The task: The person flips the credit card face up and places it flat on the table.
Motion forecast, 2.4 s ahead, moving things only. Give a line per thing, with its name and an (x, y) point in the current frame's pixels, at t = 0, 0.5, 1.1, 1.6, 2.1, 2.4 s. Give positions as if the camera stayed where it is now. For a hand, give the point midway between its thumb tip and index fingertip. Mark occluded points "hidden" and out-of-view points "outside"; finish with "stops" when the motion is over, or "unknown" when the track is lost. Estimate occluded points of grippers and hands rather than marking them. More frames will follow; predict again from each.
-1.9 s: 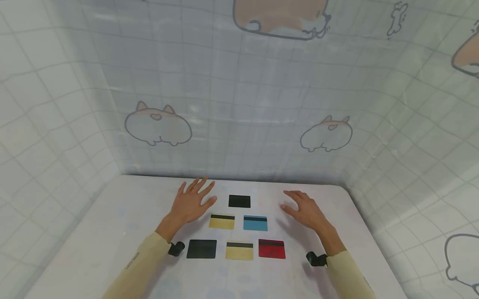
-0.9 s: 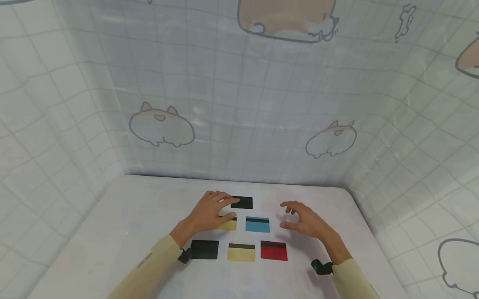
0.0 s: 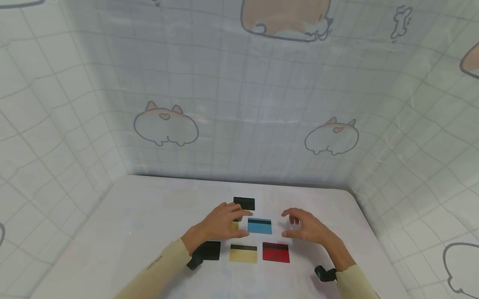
left hand: (244, 226) (249, 240) (252, 246) (248, 241) (250, 246) (250, 246)
right hand: (276, 227) (280, 239) (279, 246) (272, 242) (271, 247) (271, 247)

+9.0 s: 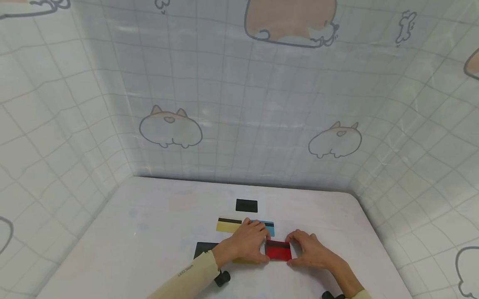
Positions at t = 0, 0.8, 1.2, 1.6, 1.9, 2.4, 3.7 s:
red credit card: (278, 251) (278, 245) (280, 243) (280, 243) (280, 243) (281, 241) (283, 236)
left hand: (264, 253) (263, 249) (263, 248) (263, 248) (263, 248) (265, 248) (267, 243)
right hand: (281, 256) (282, 250) (283, 247) (283, 246) (282, 246) (282, 242) (279, 238)

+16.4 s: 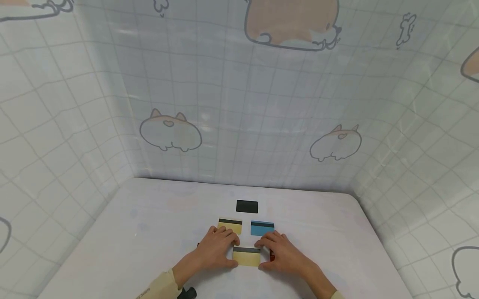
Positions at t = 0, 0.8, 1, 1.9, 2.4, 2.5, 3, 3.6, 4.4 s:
gold credit card with black stripe: (246, 257) (246, 263) (244, 264) (249, 259) (250, 253) (250, 251) (250, 244) (250, 245) (247, 253)
right hand: (250, 260) (247, 267) (246, 268) (249, 263) (250, 255) (250, 254) (248, 247) (245, 247) (242, 255)

